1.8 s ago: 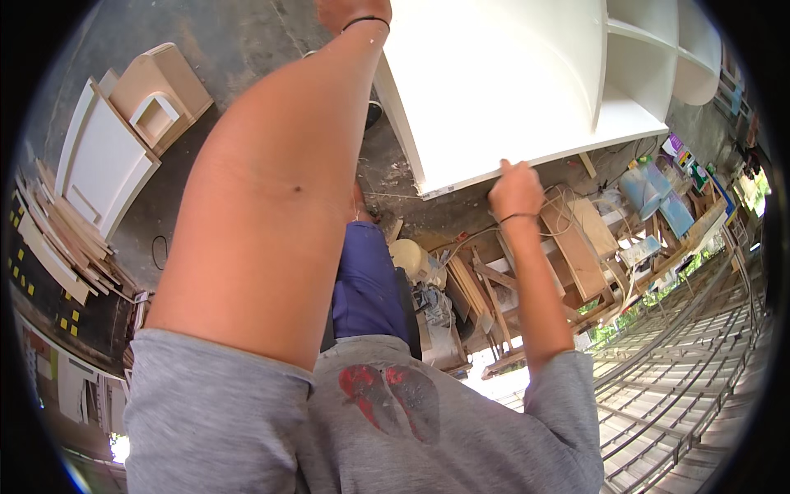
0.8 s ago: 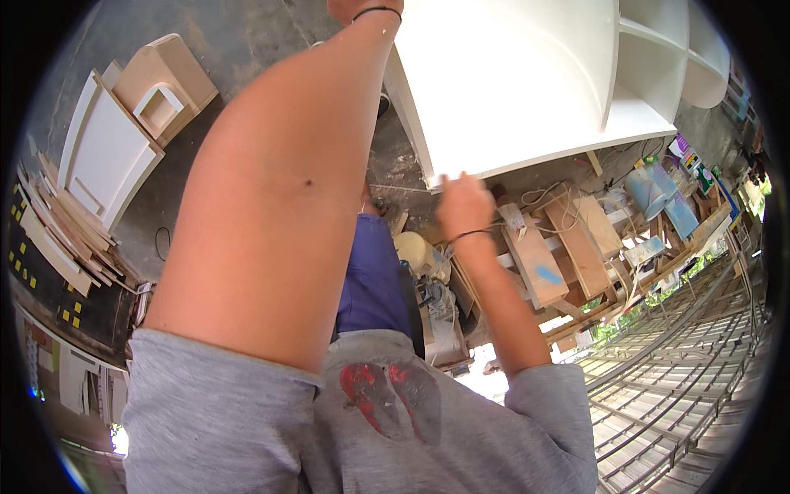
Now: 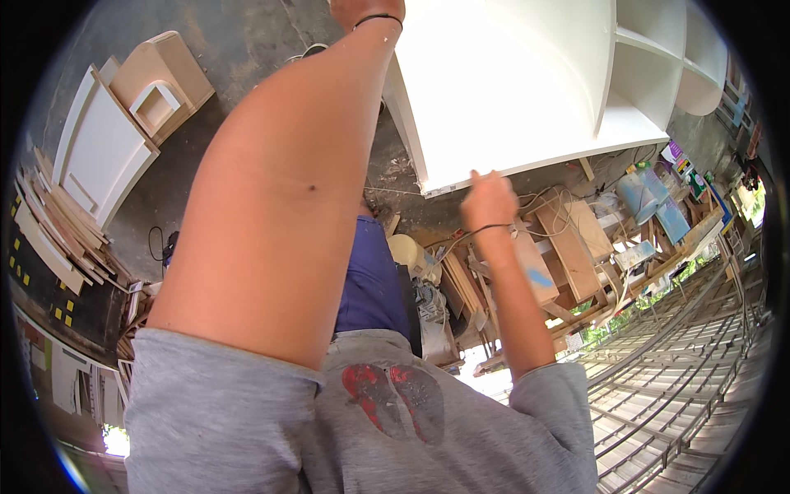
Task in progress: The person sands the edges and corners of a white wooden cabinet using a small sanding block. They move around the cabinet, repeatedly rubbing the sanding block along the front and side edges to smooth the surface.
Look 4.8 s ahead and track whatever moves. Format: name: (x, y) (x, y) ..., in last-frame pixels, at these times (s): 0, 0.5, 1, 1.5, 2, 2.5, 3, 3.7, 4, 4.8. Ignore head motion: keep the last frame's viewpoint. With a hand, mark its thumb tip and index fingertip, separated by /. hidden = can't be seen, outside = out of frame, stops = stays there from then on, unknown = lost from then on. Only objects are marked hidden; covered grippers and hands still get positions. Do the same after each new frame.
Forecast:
small flat metal scraper blade: hidden hidden hidden hidden (370, 210) (398, 210) hidden hidden hidden hidden
right hand: (472, 183)/(475, 182) (444, 193)/(446, 190) (405, 213)/(409, 210) (391, 214)/(397, 216) (380, 224)/(377, 220) (405, 212)/(403, 210) (446, 189)/(446, 189) (404, 214)/(405, 211) (465, 186)/(466, 183) (467, 183)/(469, 183)

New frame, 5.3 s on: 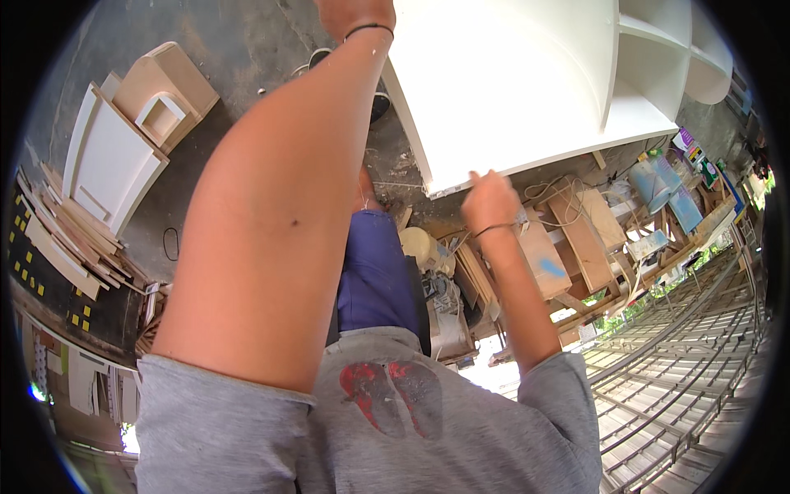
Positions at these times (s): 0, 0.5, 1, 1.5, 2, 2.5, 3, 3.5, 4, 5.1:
right hand: (476, 185)/(477, 184) (593, 155)/(591, 146) (549, 142)/(550, 158) (482, 183)/(477, 171) (453, 188)/(457, 190) (450, 191)/(455, 193) (467, 174)/(475, 181) (480, 180)/(484, 181) (489, 175)/(488, 172) (496, 171)/(502, 177)

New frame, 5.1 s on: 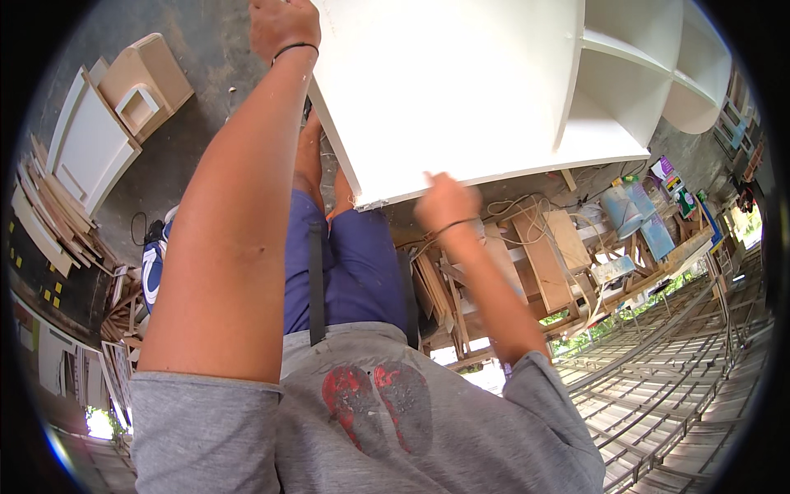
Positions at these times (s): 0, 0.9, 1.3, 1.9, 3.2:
right hand: (433, 186)/(440, 192) (390, 200)/(395, 200) (482, 177)/(483, 181) (466, 179)/(466, 181) (376, 196)/(381, 198)

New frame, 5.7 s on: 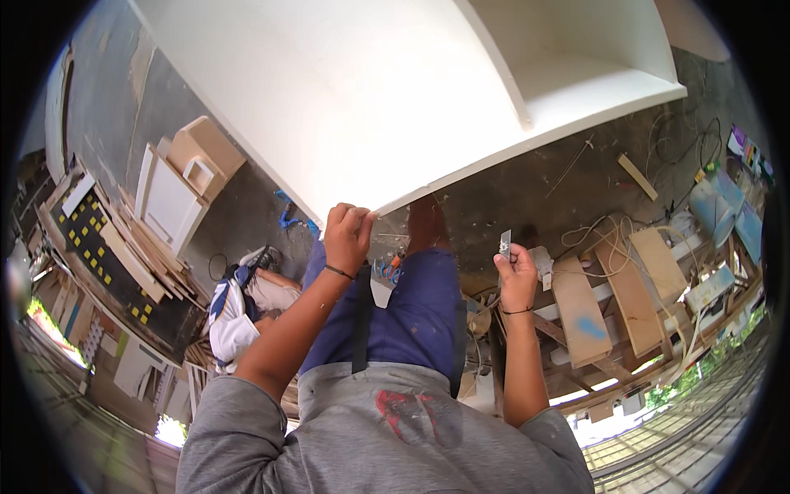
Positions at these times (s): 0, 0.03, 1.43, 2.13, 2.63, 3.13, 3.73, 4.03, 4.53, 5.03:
small flat metal scraper blade: (505, 245) (506, 240) (455, 229) (551, 198) (614, 160) hidden hidden hidden hidden hidden
left hand: (371, 216)/(367, 215) (369, 217)/(364, 216) (330, 244)/(328, 239) (466, 186)/(459, 171) (236, 103)/(218, 124) (237, 100)/(223, 121) stops
right hand: (496, 256)/(501, 247) (496, 253)/(501, 244) (445, 243)/(452, 231) (535, 211)/(544, 192) (620, 121)/(612, 101) (537, 152)/(530, 136) (575, 136)/(571, 120) (499, 162)/(506, 164) (542, 157)/(538, 145) (530, 155)/(530, 148)

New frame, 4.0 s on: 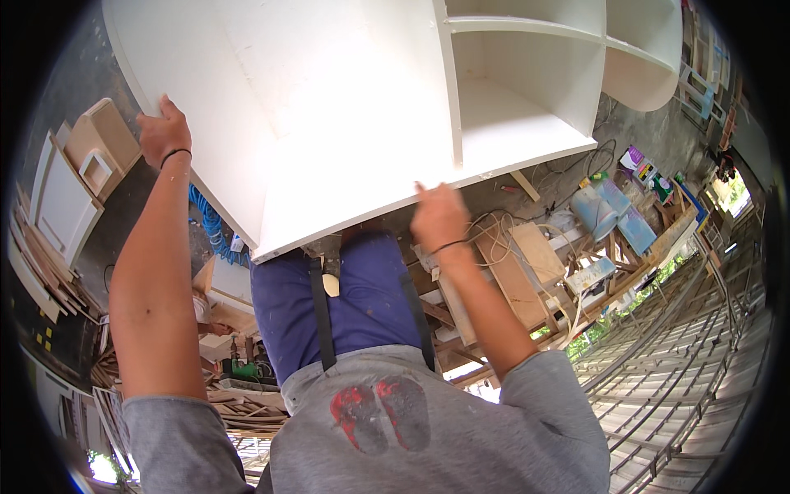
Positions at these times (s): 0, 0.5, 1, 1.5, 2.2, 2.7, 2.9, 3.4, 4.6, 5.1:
right hand: (426, 195)/(430, 196) (462, 193)/(459, 181) (453, 192)/(453, 183) (450, 194)/(444, 180) (451, 197)/(445, 185) (455, 190)/(454, 179) (508, 182)/(505, 165) (495, 180)/(494, 171) (436, 195)/(439, 189) (461, 187)/(457, 175)

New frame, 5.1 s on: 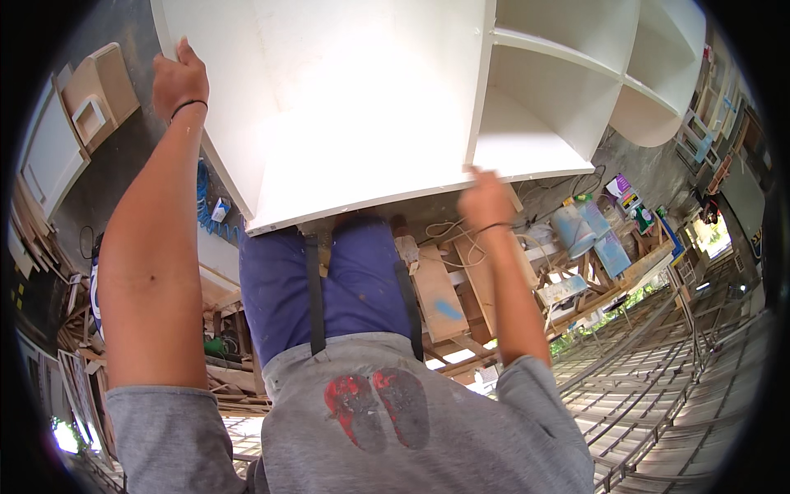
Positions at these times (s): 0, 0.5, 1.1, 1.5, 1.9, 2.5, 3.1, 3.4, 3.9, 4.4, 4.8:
right hand: (464, 187)/(461, 175) (480, 187)/(480, 174) (485, 193)/(484, 178) (478, 192)/(474, 176) (468, 190)/(463, 176) (412, 201)/(407, 186) (458, 194)/(454, 179) (454, 190)/(451, 176) (453, 189)/(453, 180) (418, 197)/(416, 185) (483, 195)/(481, 174)

